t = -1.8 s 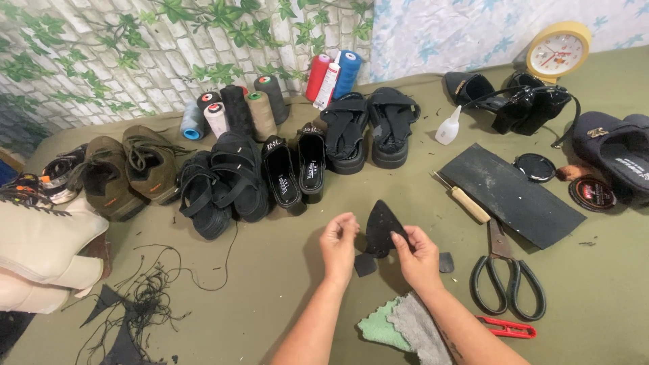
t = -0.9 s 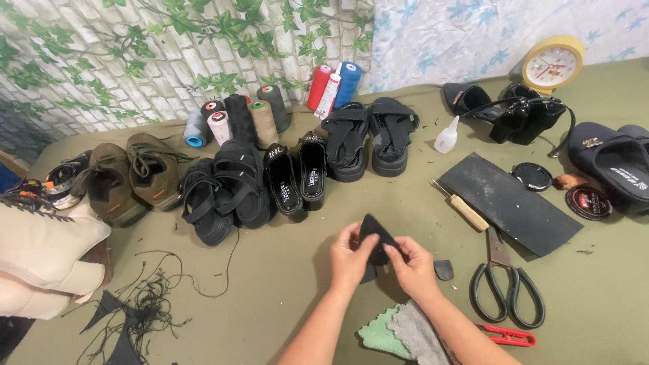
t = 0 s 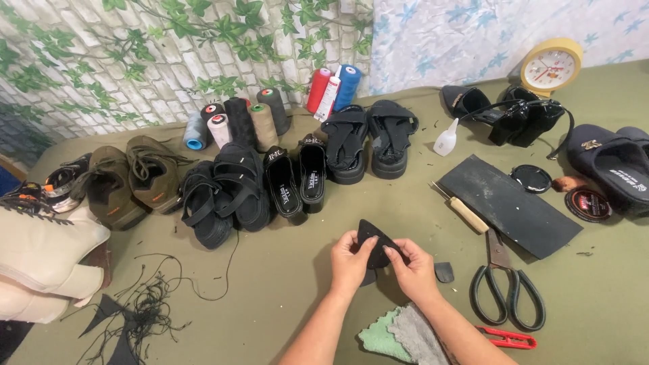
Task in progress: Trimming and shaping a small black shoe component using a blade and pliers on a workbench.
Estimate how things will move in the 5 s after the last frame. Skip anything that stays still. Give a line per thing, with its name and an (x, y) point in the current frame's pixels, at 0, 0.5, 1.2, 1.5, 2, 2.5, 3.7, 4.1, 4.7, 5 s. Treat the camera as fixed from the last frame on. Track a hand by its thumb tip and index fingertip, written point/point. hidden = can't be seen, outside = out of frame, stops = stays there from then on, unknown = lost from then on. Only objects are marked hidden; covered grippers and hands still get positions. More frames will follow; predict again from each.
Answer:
black triangular rubber sole piece: (375, 244) (375, 243) (377, 247) (377, 247) (375, 243) (384, 252) (376, 247) (374, 245) (378, 245) (358, 232)
left hand: (373, 239)/(369, 245) (352, 229)/(359, 231) (369, 237)/(373, 244) (371, 238)/(375, 244) (367, 236)/(361, 254) (372, 240)/(367, 260) (361, 237)/(360, 254) (359, 234)/(359, 253) (362, 235)/(365, 255) (341, 222)/(344, 223)
right hand: (388, 250)/(386, 250) (389, 247)/(387, 248) (393, 246)/(389, 247) (388, 247)/(387, 253) (388, 250)/(391, 247) (396, 244)/(399, 262) (379, 255)/(376, 245) (383, 271)/(373, 246) (384, 248)/(377, 227) (388, 254)/(383, 235)

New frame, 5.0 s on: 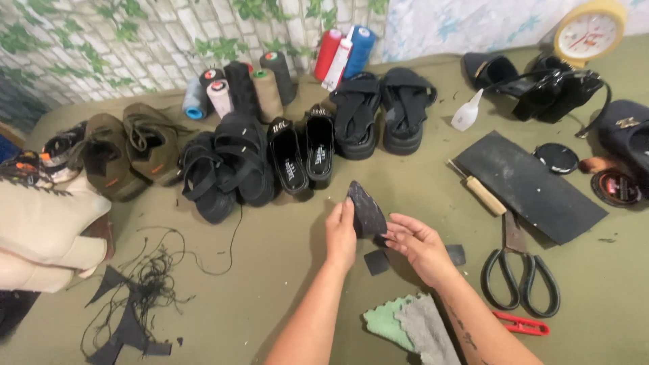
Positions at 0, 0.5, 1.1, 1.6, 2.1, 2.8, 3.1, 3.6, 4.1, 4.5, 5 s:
black triangular rubber sole piece: (366, 212) (365, 213) (365, 212) (364, 214) (381, 225) (376, 227) (380, 226) (383, 225) (389, 221) (384, 228) (358, 216)
red thread snips: (518, 323) (518, 323) (518, 323) (518, 323) (518, 323) (518, 323) (518, 323) (518, 323) (518, 323) (518, 323) (504, 320)
left hand: (348, 201)/(351, 202) (369, 208)/(365, 205) (348, 197)/(361, 199) (373, 209)/(367, 207) (381, 217)/(379, 226) (398, 231)/(364, 198) (353, 209)/(340, 192) (367, 212)/(367, 204) (335, 203)/(343, 199) (366, 212)/(377, 217) (350, 207)/(354, 201)
right hand: (396, 236)/(392, 216) (385, 240)/(383, 222) (384, 239)/(382, 222) (384, 240)/(381, 223) (388, 235)/(382, 229) (385, 235)/(379, 238) (391, 233)/(387, 232) (389, 233)/(385, 231) (400, 228)/(394, 228) (410, 224)/(395, 228) (467, 305)/(472, 286)

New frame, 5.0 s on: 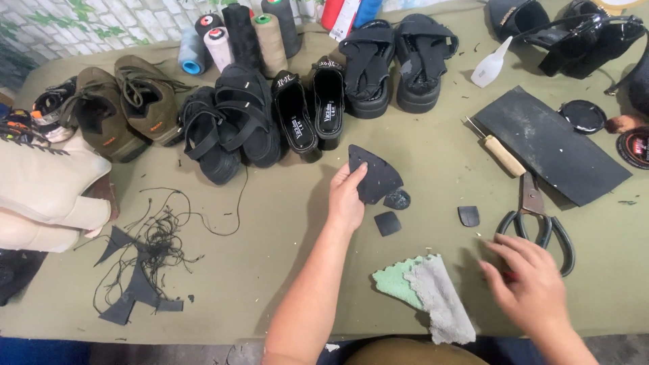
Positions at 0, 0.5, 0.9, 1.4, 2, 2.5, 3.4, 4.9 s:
black triangular rubber sole piece: (373, 174) (367, 170) (367, 168) (368, 164) (371, 161) stops
red thread snips: (517, 279) (505, 277) (495, 263) (394, 182) (403, 177) (404, 178) (405, 179) (410, 179)
left hand: (365, 165)/(369, 159) (347, 163)/(352, 153) (359, 164)/(361, 157) (358, 158)/(363, 154) (359, 157)/(367, 151) stops
right hand: (485, 264)/(490, 246) (505, 290)/(507, 267) (503, 262)/(501, 261) (383, 184)/(389, 180) (395, 177)/(400, 180) (393, 177)/(400, 182) (393, 178)/(399, 182) (400, 176)/(405, 183)

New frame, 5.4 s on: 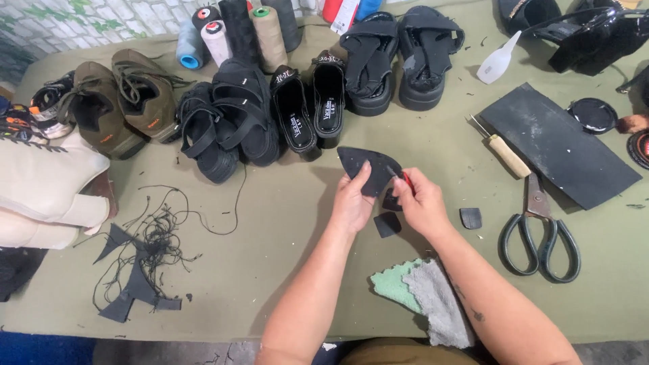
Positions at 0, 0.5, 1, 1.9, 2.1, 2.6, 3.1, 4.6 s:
red thread snips: (407, 180) (409, 181) (409, 180) (410, 179) (410, 181) (410, 198) (409, 196) (419, 182)
right hand: (400, 181)/(395, 184) (398, 178)/(396, 186) (400, 179)/(397, 184) (401, 178)/(398, 174) (400, 181)/(399, 169) (402, 182)/(394, 176) (404, 176)/(398, 172) (404, 179)/(406, 172)

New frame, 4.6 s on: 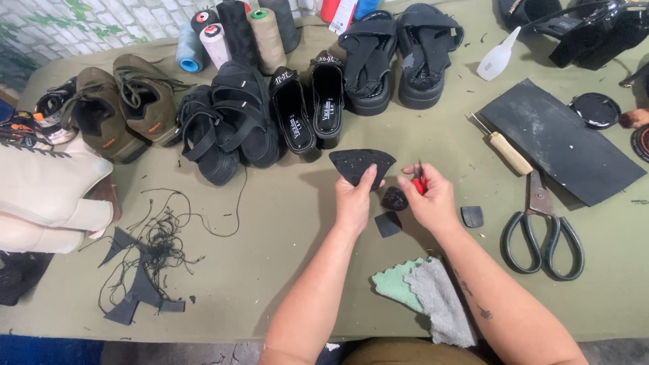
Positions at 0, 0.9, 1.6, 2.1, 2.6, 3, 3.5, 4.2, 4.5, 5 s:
black triangular rubber sole piece: (362, 166) (388, 184) (378, 175) (389, 182) (389, 180) (388, 180) (389, 182) (383, 180) (388, 180) (392, 175)
red thread snips: (419, 182) (420, 187) (425, 184) (414, 199) (416, 200) (417, 199) (414, 200) (412, 199) (413, 200) (421, 198)
left hand: (375, 166)/(374, 165) (393, 183)/(396, 172) (386, 168)/(381, 167) (374, 164)/(377, 168) (392, 174)/(388, 182) (392, 176)/(387, 178) (378, 171)/(380, 177) (401, 187)/(386, 177) (377, 169)/(381, 174) (398, 182)/(371, 152)
right hand: (403, 179)/(406, 173) (409, 181)/(407, 179) (412, 180)/(415, 175) (396, 196)/(405, 202) (398, 196)/(403, 199) (400, 195)/(408, 203) (395, 196)/(402, 202) (398, 198)/(401, 200) (396, 198)/(402, 202) (396, 192)/(396, 180)

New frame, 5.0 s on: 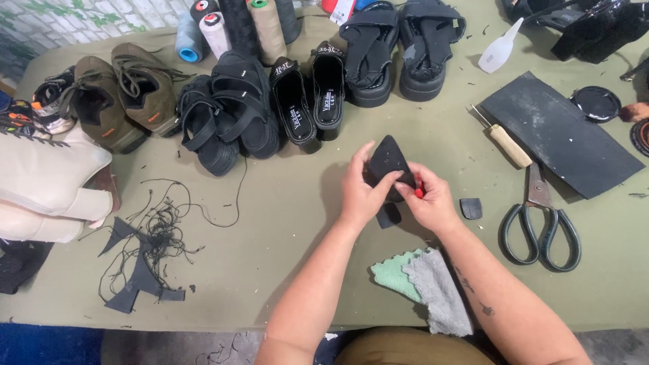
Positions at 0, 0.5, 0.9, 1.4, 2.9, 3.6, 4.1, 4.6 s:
left hand: (397, 173)/(370, 143) (401, 175)/(397, 160) (353, 157)/(358, 155) (399, 174)/(386, 168) (374, 159)/(377, 162) (378, 159)/(375, 155) (386, 163)/(384, 161) (376, 159)/(376, 159)
right hand: (395, 184)/(395, 171) (401, 189)/(400, 170) (403, 184)/(402, 169) (401, 184)/(402, 171) (436, 171)/(442, 144) (394, 189)/(396, 163) (398, 187)/(395, 165) (403, 185)/(400, 162)

